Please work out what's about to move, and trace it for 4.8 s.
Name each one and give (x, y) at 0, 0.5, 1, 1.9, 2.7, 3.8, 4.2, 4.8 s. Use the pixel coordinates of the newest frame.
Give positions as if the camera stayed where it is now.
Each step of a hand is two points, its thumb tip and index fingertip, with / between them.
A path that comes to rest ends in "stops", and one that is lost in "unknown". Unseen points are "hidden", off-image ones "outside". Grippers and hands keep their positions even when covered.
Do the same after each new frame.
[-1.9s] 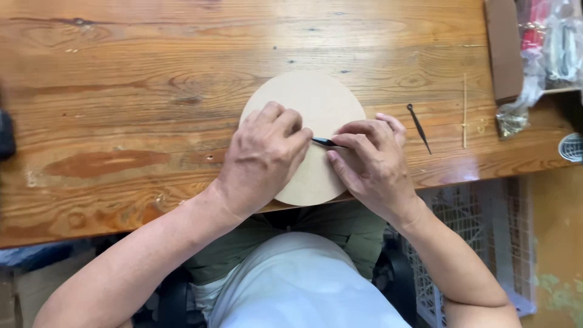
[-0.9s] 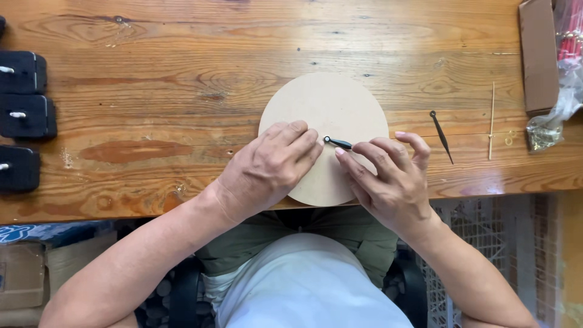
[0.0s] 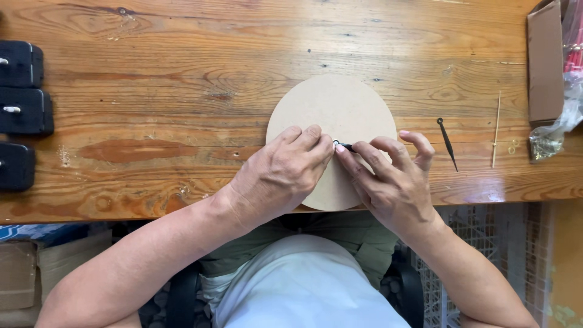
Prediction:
long black minute hand: (448, 143) (448, 143) (448, 143) (448, 143) (449, 133) (377, 112) (375, 112) (356, 124)
left hand: (317, 155)/(327, 142) (314, 153)/(324, 146) (311, 158)/(322, 146) (324, 156)/(331, 149) (308, 146)/(315, 139) (347, 101)/(339, 106) (344, 105)/(335, 112) (342, 133)/(335, 137)
right hand: (353, 156)/(338, 147) (343, 141)/(346, 144) (342, 138)/(349, 142) (408, 113)/(410, 114) (447, 131)/(454, 136) (357, 118)/(359, 105) (360, 115)/(362, 106) (355, 127)/(351, 124)

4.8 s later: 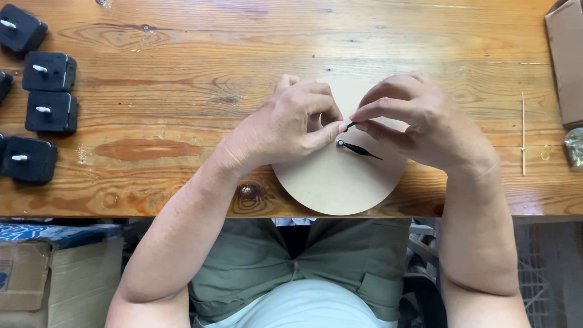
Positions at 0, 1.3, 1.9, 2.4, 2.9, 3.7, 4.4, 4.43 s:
long black minute hand: (359, 120) (358, 128) (357, 128) (356, 131) (356, 133) (361, 129) (368, 125) (369, 125)
left hand: (344, 129)/(337, 134) (329, 132)/(325, 137) (340, 137)/(326, 138) (339, 136)/(327, 139) (334, 138)/(333, 140) (336, 144)/(335, 142) (334, 137)/(326, 143) (333, 138)/(327, 143)
right hand: (358, 124)/(354, 120) (356, 143)/(345, 135) (354, 137)/(343, 133) (351, 143)/(339, 137) (348, 144)/(341, 138) (349, 142)/(345, 139) (350, 140)/(349, 142) (350, 140)/(350, 142)

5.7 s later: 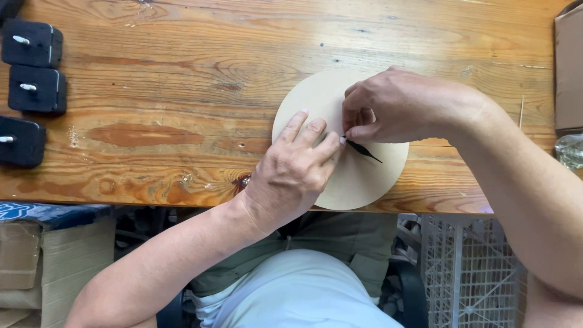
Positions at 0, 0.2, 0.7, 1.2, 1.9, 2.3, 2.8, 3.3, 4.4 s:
round wooden clock face: (341, 139) (340, 139) (340, 140) (340, 138) (340, 140) (339, 140) (341, 140) (343, 141) (346, 128)
short black hour hand: (362, 149) (362, 149) (362, 149) (362, 149) (362, 149) (362, 149) (362, 149) (362, 149) (335, 111)
long black minute hand: hidden hidden hidden (382, 143) hidden hidden hidden (388, 114) (389, 142)
left hand: (322, 152)/(339, 139) (323, 154)/(338, 140) (327, 155)/(332, 151) (326, 143)/(331, 147) (326, 145)/(332, 145) (326, 153)/(333, 145) (342, 137)/(329, 141) (325, 137)/(316, 115) (337, 140)/(333, 133)
right hand: (357, 131)/(366, 135) (357, 131)/(367, 135) (357, 132)/(363, 137) (359, 135)/(359, 142) (355, 136)/(363, 144) (355, 135)/(363, 143) (353, 133)/(366, 142) (382, 117)/(382, 117) (363, 138)/(366, 131)

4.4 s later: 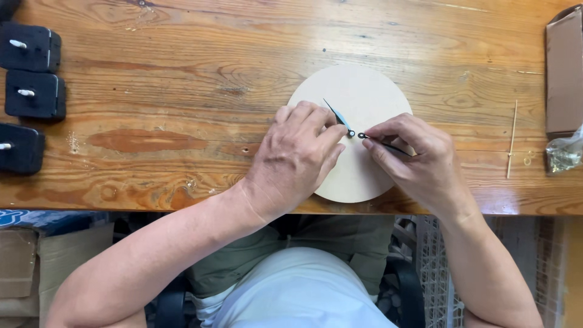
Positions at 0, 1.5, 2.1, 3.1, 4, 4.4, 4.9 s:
long black minute hand: (392, 148) (379, 137) (388, 133) (384, 134) (376, 132) (372, 132) (372, 136)
left hand: (340, 145)/(337, 138) (347, 133)/(341, 138) (346, 130)/(339, 138) (347, 130)/(342, 137) (345, 127)/(337, 137) (352, 130)/(342, 136) (353, 132)/(348, 138)
right hand: (366, 143)/(369, 136) (364, 134)/(365, 133) (364, 130)/(362, 135) (363, 138)/(364, 132) (360, 132)/(363, 135) (367, 140)/(365, 136) (378, 141)/(367, 138)

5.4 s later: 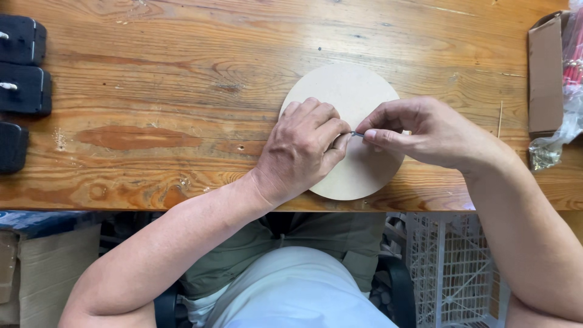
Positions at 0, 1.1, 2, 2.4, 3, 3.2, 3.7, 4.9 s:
long black minute hand: (364, 136) (379, 131) (381, 129) (381, 127) hidden hidden hidden hidden
left hand: (347, 130)/(341, 137) (342, 130)/(334, 136) (342, 129)/(336, 135) (342, 129)/(332, 138) (333, 134)/(344, 130) (336, 140)/(343, 133) (336, 148)/(339, 142) (335, 150)/(341, 137)
right hand: (368, 137)/(359, 138) (362, 138)/(352, 131) (357, 135)/(357, 132) (354, 133)/(360, 136) (354, 130)/(362, 135) (355, 130)/(359, 137) (352, 130)/(362, 136) (345, 129)/(361, 131)

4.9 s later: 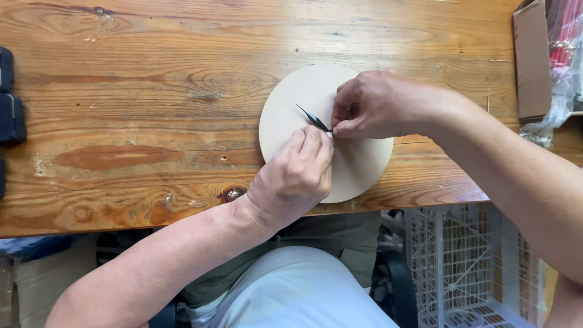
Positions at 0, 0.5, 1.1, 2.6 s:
long black minute hand: hidden hidden (346, 135) (360, 135)
left hand: (318, 154)/(323, 139) (316, 153)/(324, 136) (316, 151)/(323, 138) (328, 189)/(287, 109)
right hand: (328, 131)/(345, 131) (333, 133)/(344, 133) (343, 133)/(350, 132) (340, 187)/(372, 105)

